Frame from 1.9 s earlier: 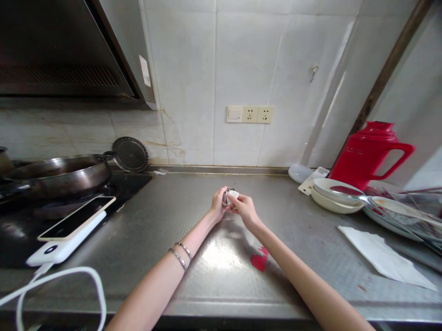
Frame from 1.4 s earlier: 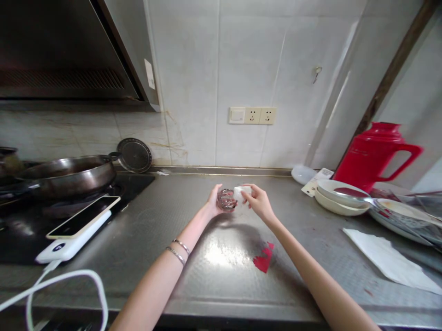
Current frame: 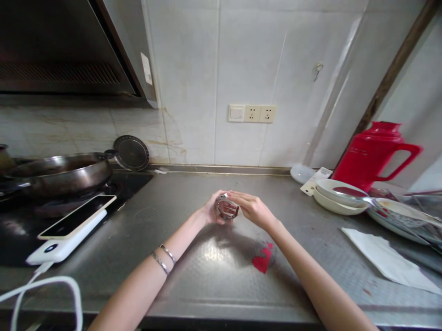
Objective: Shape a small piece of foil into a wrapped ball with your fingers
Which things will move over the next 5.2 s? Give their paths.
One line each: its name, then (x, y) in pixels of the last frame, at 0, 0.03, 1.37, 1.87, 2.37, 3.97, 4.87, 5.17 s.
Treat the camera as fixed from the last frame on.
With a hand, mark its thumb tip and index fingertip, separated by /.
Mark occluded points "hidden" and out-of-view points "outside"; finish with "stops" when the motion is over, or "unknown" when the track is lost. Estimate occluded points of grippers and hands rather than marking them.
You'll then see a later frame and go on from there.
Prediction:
small clear glass cup: (227, 207) (226, 207) (220, 198) (223, 204) (227, 210) (224, 198) (221, 198) (219, 198)
small folded white tissue: (229, 195) (229, 194) (218, 201) (218, 202) (223, 198) (218, 203) (230, 195) (239, 196)
left hand: (229, 193)/(235, 208) (229, 193)/(235, 208) (214, 189)/(224, 193) unknown
right hand: (242, 203)/(225, 198) (242, 203)/(226, 198) (232, 212)/(216, 203) (233, 213)/(215, 205) (235, 209)/(220, 203) (233, 213)/(216, 208) (243, 206)/(227, 200) (248, 196)/(239, 193)

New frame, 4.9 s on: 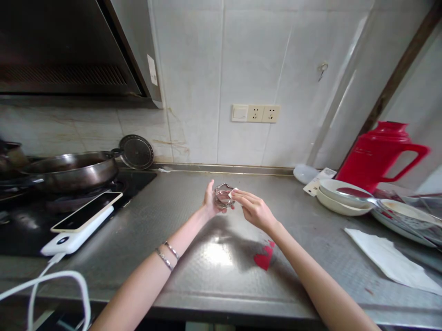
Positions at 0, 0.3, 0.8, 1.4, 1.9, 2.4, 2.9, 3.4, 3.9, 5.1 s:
small clear glass cup: (224, 196) (222, 196) (229, 207) (230, 205) (238, 195) (232, 193) (228, 194) (230, 204) stops
small folded white tissue: (233, 193) (242, 194) (243, 198) (245, 196) (252, 194) (246, 197) (246, 190) (232, 196) stops
left hand: (214, 181)/(232, 193) (214, 181)/(232, 192) (224, 183)/(241, 197) (222, 183)/(235, 194) (247, 216)/(231, 181) (240, 205)/(228, 181) (234, 209)/(228, 184) (234, 219)/(233, 195) (236, 220)/(234, 199) (239, 216)/(234, 199)
right hand: (246, 204)/(230, 198) (251, 194)/(242, 191) (239, 202)/(236, 208) (236, 200)/(243, 207) (241, 192)/(244, 198) (236, 197)/(237, 196) (250, 188)/(248, 185) (239, 202)/(229, 195) (241, 202)/(230, 195) (244, 205)/(231, 198)

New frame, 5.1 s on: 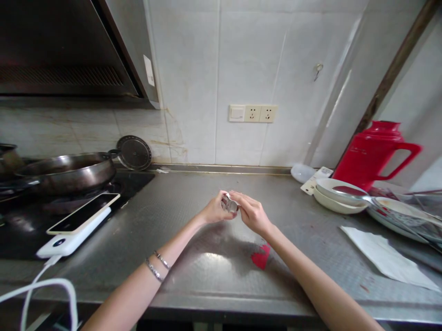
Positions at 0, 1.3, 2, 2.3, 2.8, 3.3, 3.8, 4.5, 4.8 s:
small folded white tissue: (229, 196) (234, 194) (236, 194) (234, 193) (234, 189) (237, 190) (233, 197) stops
left hand: (235, 215)/(231, 199) (235, 211)/(230, 196) (235, 209)/(231, 196) (235, 205)/(231, 195) (231, 195)/(234, 194) (237, 217)/(227, 182) (237, 221)/(233, 189) (240, 214)/(233, 191) (239, 217)/(234, 192)
right hand: (241, 205)/(227, 198) (243, 201)/(233, 194) (245, 201)/(234, 192) (242, 202)/(232, 194) (228, 210)/(231, 184) (232, 200)/(231, 187) (238, 199)/(229, 193) stops

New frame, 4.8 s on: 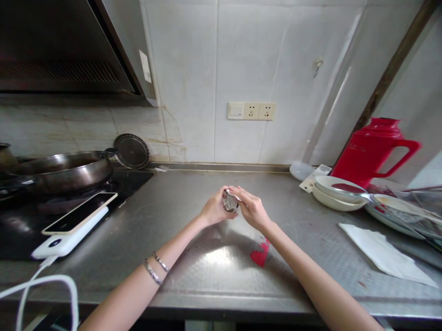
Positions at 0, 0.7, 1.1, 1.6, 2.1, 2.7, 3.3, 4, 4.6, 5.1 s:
small folded white tissue: (232, 194) (228, 202) (237, 190) (238, 190) (230, 202) (228, 199) (231, 195) (234, 189) (236, 191) (240, 190)
left hand: (238, 215)/(233, 190) (237, 209)/(231, 193) (241, 210)/(235, 192) (240, 211)/(234, 196) (237, 209)/(233, 198) (237, 204)/(233, 200) (237, 204)/(232, 196) (233, 196)/(232, 198) (237, 216)/(227, 183) (238, 215)/(232, 190)
right hand: (239, 199)/(226, 192) (237, 205)/(221, 199) (241, 196)/(232, 189) (241, 194)/(232, 190) (240, 205)/(225, 198) (238, 203)/(226, 198) (238, 200)/(228, 195) (227, 212)/(228, 184) (229, 205)/(229, 189) (238, 190)/(233, 195)

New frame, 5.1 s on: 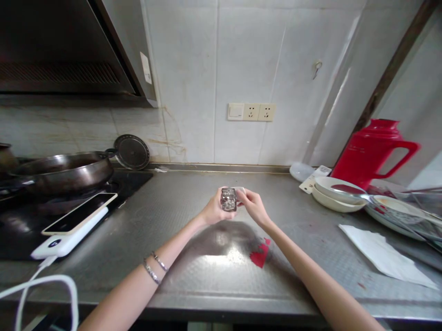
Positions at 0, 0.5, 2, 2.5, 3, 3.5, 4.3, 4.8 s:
small folded white tissue: (240, 191) (237, 191) (228, 204) (229, 203) (235, 193) (236, 193) (233, 197) (229, 194)
left hand: (237, 215)/(231, 191) (239, 218)/(233, 195) (232, 216)/(231, 193) (235, 214)/(230, 189) (239, 217)/(234, 192) (238, 214)/(232, 193) (237, 209)/(233, 193) (234, 204)/(228, 193)
right hand: (238, 190)/(233, 196) (240, 196)/(232, 190) (239, 204)/(222, 198) (240, 206)/(223, 196) (245, 201)/(230, 192) (242, 198)/(231, 192) (242, 202)/(228, 194) (238, 200)/(223, 191)

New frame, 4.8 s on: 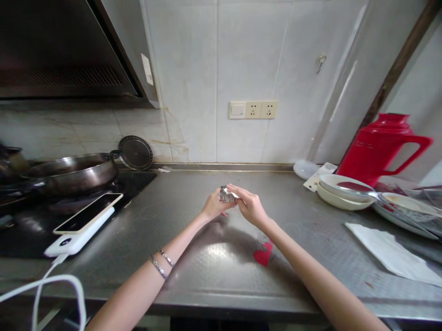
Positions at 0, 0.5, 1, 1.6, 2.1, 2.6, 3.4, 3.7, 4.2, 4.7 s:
small folded white tissue: (231, 193) (233, 186) (231, 197) (232, 197) (236, 195) (234, 194) (230, 198) (226, 201) (233, 183) (241, 186)
left hand: (237, 203)/(231, 192) (239, 204)/(231, 194) (237, 199)/(231, 191) (239, 202)/(234, 193) (238, 200)/(232, 189) (234, 199)/(231, 188) (235, 202)/(227, 194) (231, 199)/(224, 192) (235, 195)/(231, 197) (232, 207)/(230, 185)
right hand: (240, 199)/(225, 191) (237, 188)/(229, 185) (240, 200)/(225, 193) (240, 200)/(226, 193) (243, 199)/(229, 191) (242, 197)/(229, 190) (239, 201)/(223, 194) (234, 204)/(219, 198) (240, 188)/(231, 181) (230, 198)/(232, 182)

